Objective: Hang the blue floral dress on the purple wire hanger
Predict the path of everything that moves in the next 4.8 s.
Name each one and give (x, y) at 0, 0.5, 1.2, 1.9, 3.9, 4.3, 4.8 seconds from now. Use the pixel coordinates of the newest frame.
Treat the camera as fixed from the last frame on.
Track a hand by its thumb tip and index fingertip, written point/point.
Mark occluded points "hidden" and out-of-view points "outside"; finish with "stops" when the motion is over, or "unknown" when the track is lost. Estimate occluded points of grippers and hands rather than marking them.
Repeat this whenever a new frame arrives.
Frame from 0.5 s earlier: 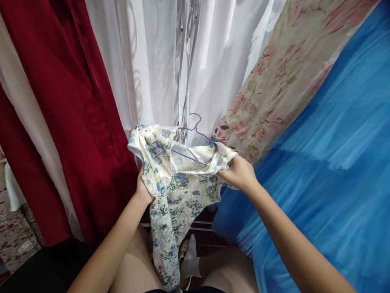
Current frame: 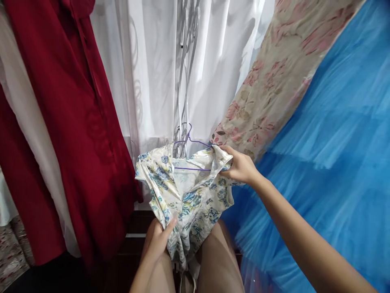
blue floral dress: (186, 195) (185, 197) (184, 200) (187, 197) hidden (197, 181) (194, 182)
right hand: (220, 171)/(216, 150) (211, 208)/(212, 201) (198, 227)/(203, 240) (195, 208)/(197, 217) unknown

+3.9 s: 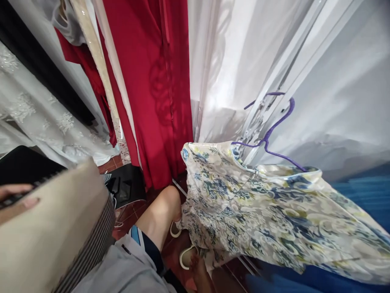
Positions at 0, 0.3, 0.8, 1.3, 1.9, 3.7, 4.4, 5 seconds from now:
blue floral dress: hidden (266, 208) (252, 207) (204, 213) (195, 220) (235, 245) outside outside

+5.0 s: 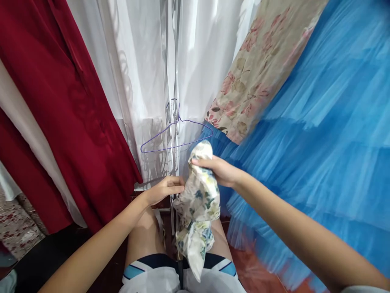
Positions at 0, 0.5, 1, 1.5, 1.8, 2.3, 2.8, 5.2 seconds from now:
blue floral dress: (199, 203) (197, 213) (169, 192) (171, 176) (179, 172) (182, 163) (179, 161) (165, 170)
purple wire hanger: (178, 131) (178, 131) (178, 131) (185, 130) (186, 127) (178, 124) (176, 126) (173, 132)
left hand: (186, 185)/(187, 190) (184, 205)/(185, 202) (138, 158)/(136, 162) (158, 137)/(156, 139) (157, 139)/(155, 143) (153, 132)/(155, 126) (144, 135)/(145, 136) (162, 190)/(166, 184)
right hand: (191, 164)/(191, 169) (196, 179)/(193, 184) (193, 154)/(189, 147) (200, 146)/(199, 149) (210, 139)/(213, 129) (207, 138)/(205, 147) (204, 137)/(197, 139) (178, 181)/(179, 185)

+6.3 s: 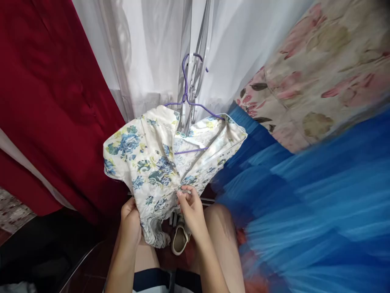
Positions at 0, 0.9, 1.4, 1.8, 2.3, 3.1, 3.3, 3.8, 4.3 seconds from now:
blue floral dress: (165, 169) (170, 163) (170, 163) (168, 164) (175, 170) (172, 157) (182, 166) (200, 207) (221, 228)
left hand: (147, 204)/(146, 194) (175, 210)/(180, 204) (177, 212)/(177, 215) (168, 210)/(170, 214) (179, 145)/(182, 134) (88, 120)/(93, 124) (126, 150)/(128, 151) (199, 189)/(201, 193) (188, 231)/(188, 227)
right hand: (180, 193)/(181, 192) (179, 208)/(178, 219) (191, 193)/(187, 199) (193, 126)/(188, 132) (191, 141)/(188, 151) (176, 176)/(174, 183) (180, 185)/(177, 194) (188, 219)/(186, 201) (249, 201)/(258, 202)

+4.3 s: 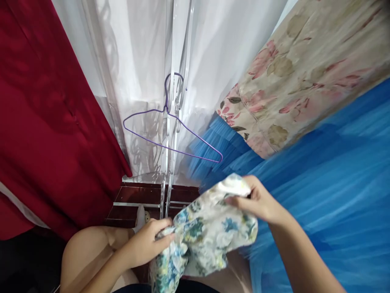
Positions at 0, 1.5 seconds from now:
blue floral dress: (204, 232) (169, 170)
purple wire hanger: (169, 128) (165, 119)
left hand: (174, 239)/(175, 235) (126, 122)/(127, 129)

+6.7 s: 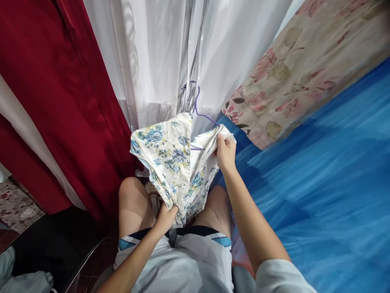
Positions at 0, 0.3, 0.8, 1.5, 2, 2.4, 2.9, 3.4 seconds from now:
blue floral dress: (178, 164) (182, 164) (183, 164) (192, 169) (187, 169) (183, 168) (187, 173) (186, 160)
left hand: (177, 207)/(177, 194) (176, 203)/(178, 193) (176, 204)/(179, 195) (192, 208)/(192, 195) (190, 211)/(193, 214) (185, 211)/(192, 212) (191, 141)/(194, 139) (135, 125)/(138, 126)
right hand: (218, 132)/(220, 144) (192, 121)/(197, 130) (179, 187)/(184, 184) (194, 205)/(198, 219) (197, 189)/(194, 196) (196, 131)/(195, 140) (195, 138)/(199, 148) (194, 164)/(199, 170)

